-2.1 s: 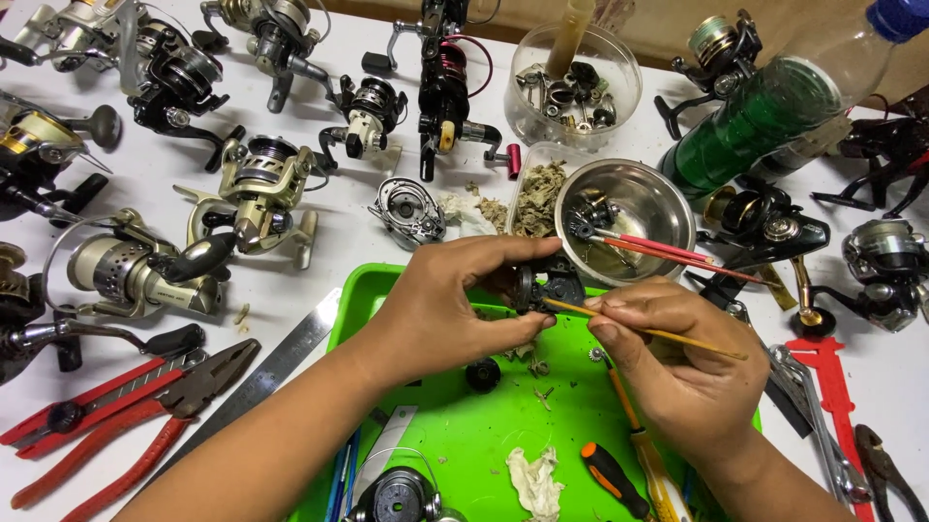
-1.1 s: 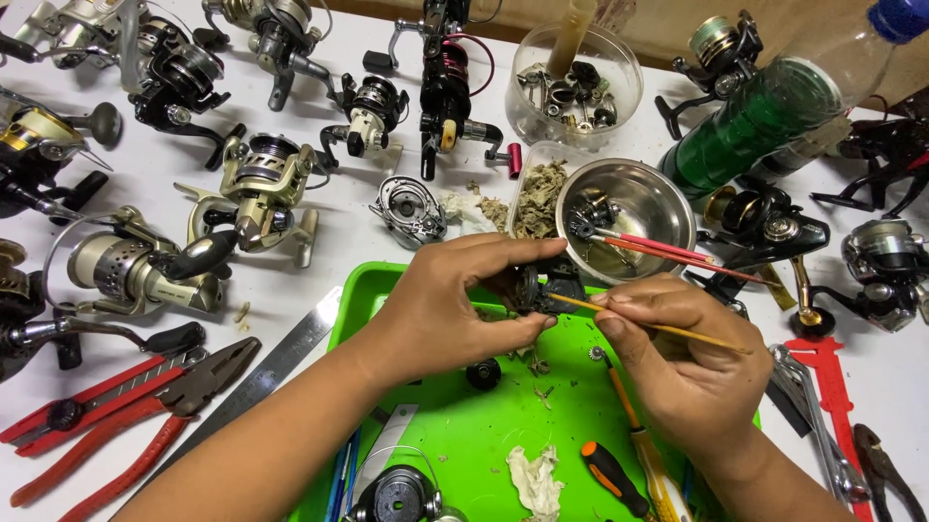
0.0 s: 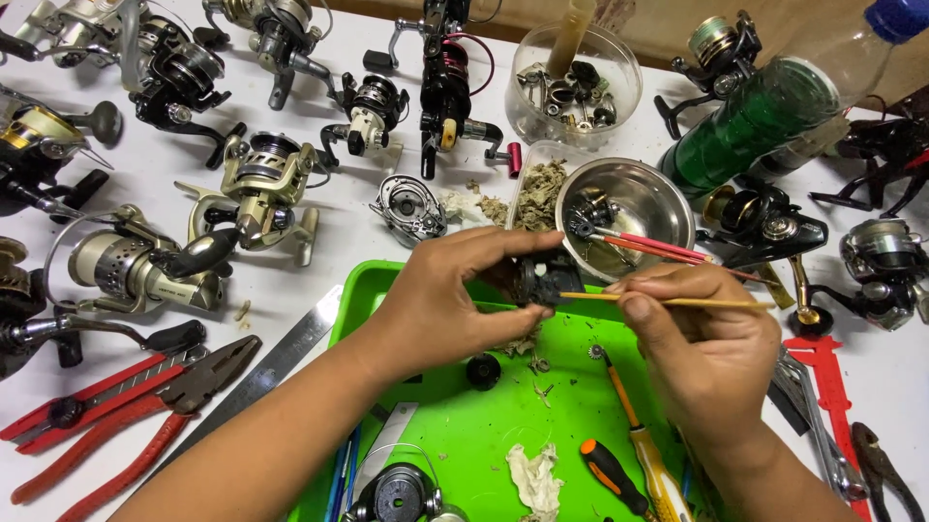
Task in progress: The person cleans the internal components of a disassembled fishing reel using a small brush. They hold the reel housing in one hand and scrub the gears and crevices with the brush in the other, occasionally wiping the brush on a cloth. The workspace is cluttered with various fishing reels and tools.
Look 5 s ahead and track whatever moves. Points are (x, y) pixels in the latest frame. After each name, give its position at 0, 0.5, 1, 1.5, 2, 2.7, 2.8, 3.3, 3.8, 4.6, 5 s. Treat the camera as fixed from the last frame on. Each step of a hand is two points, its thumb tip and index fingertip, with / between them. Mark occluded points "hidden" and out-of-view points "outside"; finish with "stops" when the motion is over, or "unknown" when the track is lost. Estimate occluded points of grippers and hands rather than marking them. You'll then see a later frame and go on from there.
black fishing reel housing: (546, 277) (489, 195) (493, 199) (497, 203) (496, 204) (499, 207) (499, 207) (503, 216) (545, 273) (549, 284) (549, 285)
thin yellow wooden brush stick: (666, 300) (587, 285) (570, 301) (568, 307) (563, 295) (563, 295) (565, 294) (624, 294) (654, 313) (634, 318) (621, 334)
left hand: (547, 315)/(559, 238) (501, 231)/(476, 155) (504, 232)/(485, 156) (507, 238)/(491, 161) (507, 239)/(491, 162) (509, 242)/(490, 165) (509, 240)/(491, 164) (516, 253)/(500, 173) (541, 313)/(556, 240) (541, 319)/(559, 249) (546, 322)/(560, 253)
right hand: (631, 299)/(645, 293) (567, 306)/(566, 274) (551, 317)/(537, 311) (545, 324)/(530, 320) (543, 311)/(532, 314) (551, 301)/(544, 305) (551, 303)/(544, 305) (599, 297)/(583, 295) (617, 307)/(619, 301) (599, 312)/(603, 305) (587, 325)/(592, 319)

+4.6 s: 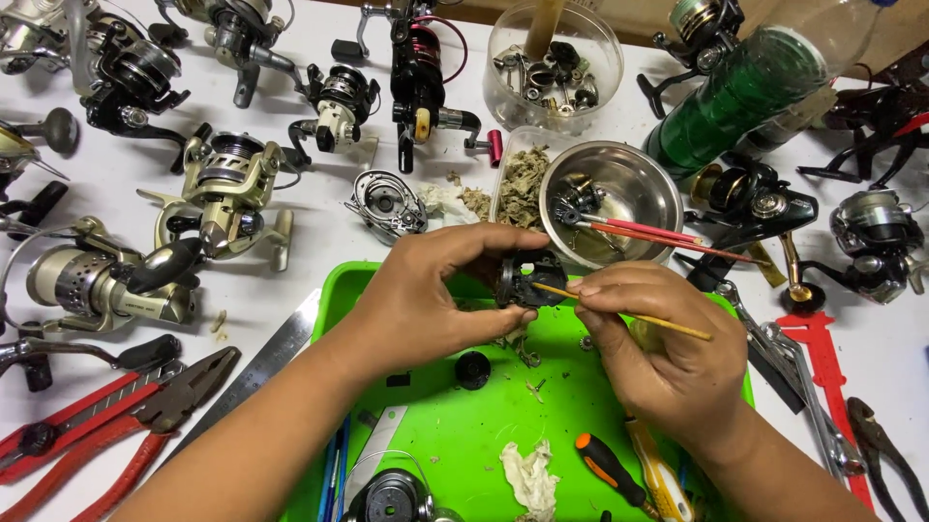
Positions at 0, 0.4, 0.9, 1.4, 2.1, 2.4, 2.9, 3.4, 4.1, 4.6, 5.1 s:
thin yellow wooden brush stick: (621, 310) (608, 328) (622, 326) (617, 324) (620, 330) (600, 345) (603, 343) (616, 334) (605, 340) (610, 333) (620, 330)
right hand: (584, 305)/(588, 299) (573, 320)/(576, 314) (584, 318)/(591, 312) (578, 319)/(585, 313) (580, 323)/(586, 318) (563, 326)/(574, 326) (569, 328)/(575, 322) (579, 324)/(585, 319) (570, 327)/(575, 322) (578, 319)/(582, 318) (588, 314)/(589, 312)

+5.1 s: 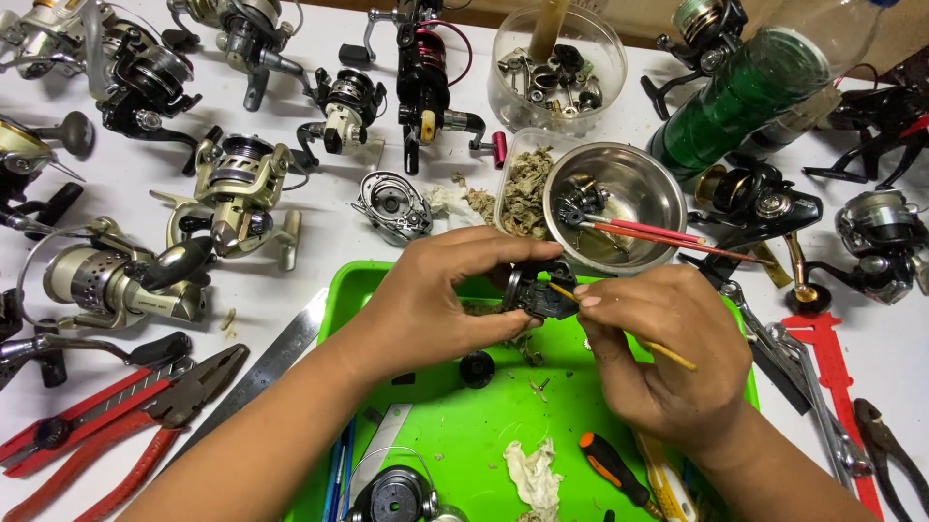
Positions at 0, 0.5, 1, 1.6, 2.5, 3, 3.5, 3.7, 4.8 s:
black fishing reel housing: (540, 289) (537, 289) (538, 288) (538, 289) (540, 287) (531, 290) (549, 326) stops
thin yellow wooden brush stick: (621, 326) (613, 320) (615, 316) (614, 316) (646, 280) (638, 279) stops
left hand: (530, 314)/(557, 248) (533, 318)/(555, 251) (535, 320)/(555, 251) (535, 322)/(556, 249) (530, 315)/(554, 250) (521, 322)/(555, 251) (531, 357)/(562, 292) stops
right hand: (590, 311)/(591, 309) (577, 307)/(586, 305) (580, 304)/(587, 301) (584, 309)/(582, 305) (612, 283)/(617, 275) (604, 282)/(609, 273) (614, 292)/(606, 262) (606, 297)/(599, 265) (599, 299)/(596, 286)

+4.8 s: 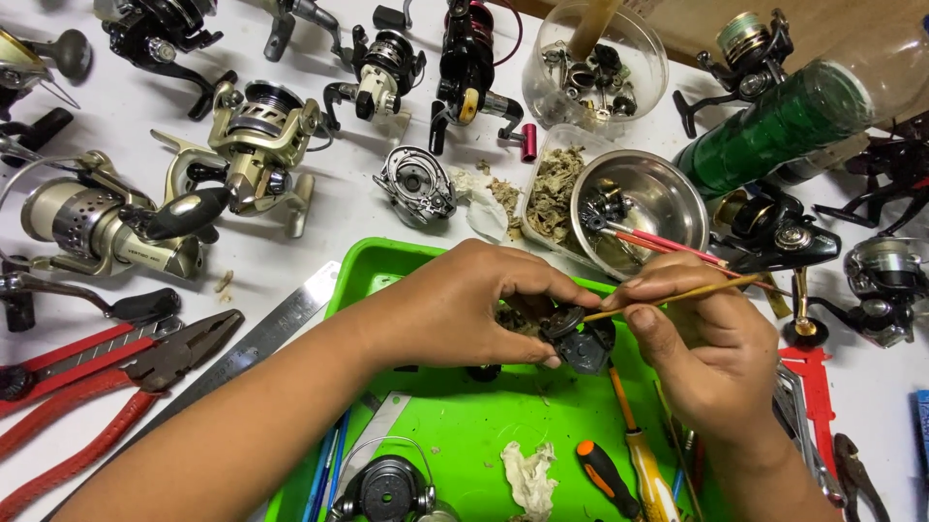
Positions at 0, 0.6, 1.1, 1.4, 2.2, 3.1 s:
black fishing reel housing: (579, 336) (584, 337) (585, 338) (581, 335) (582, 332) (586, 306)
left hand: (556, 364)/(600, 302) (559, 364)/(600, 303) (558, 362)/(604, 304) (555, 360)/(600, 300) (560, 359)/(603, 304) (560, 337)/(594, 272)
right hand: (636, 309)/(632, 295) (630, 312)/(620, 305) (643, 307)/(631, 300) (655, 297)/(649, 293) (640, 308)/(631, 303) (642, 305)/(657, 265)

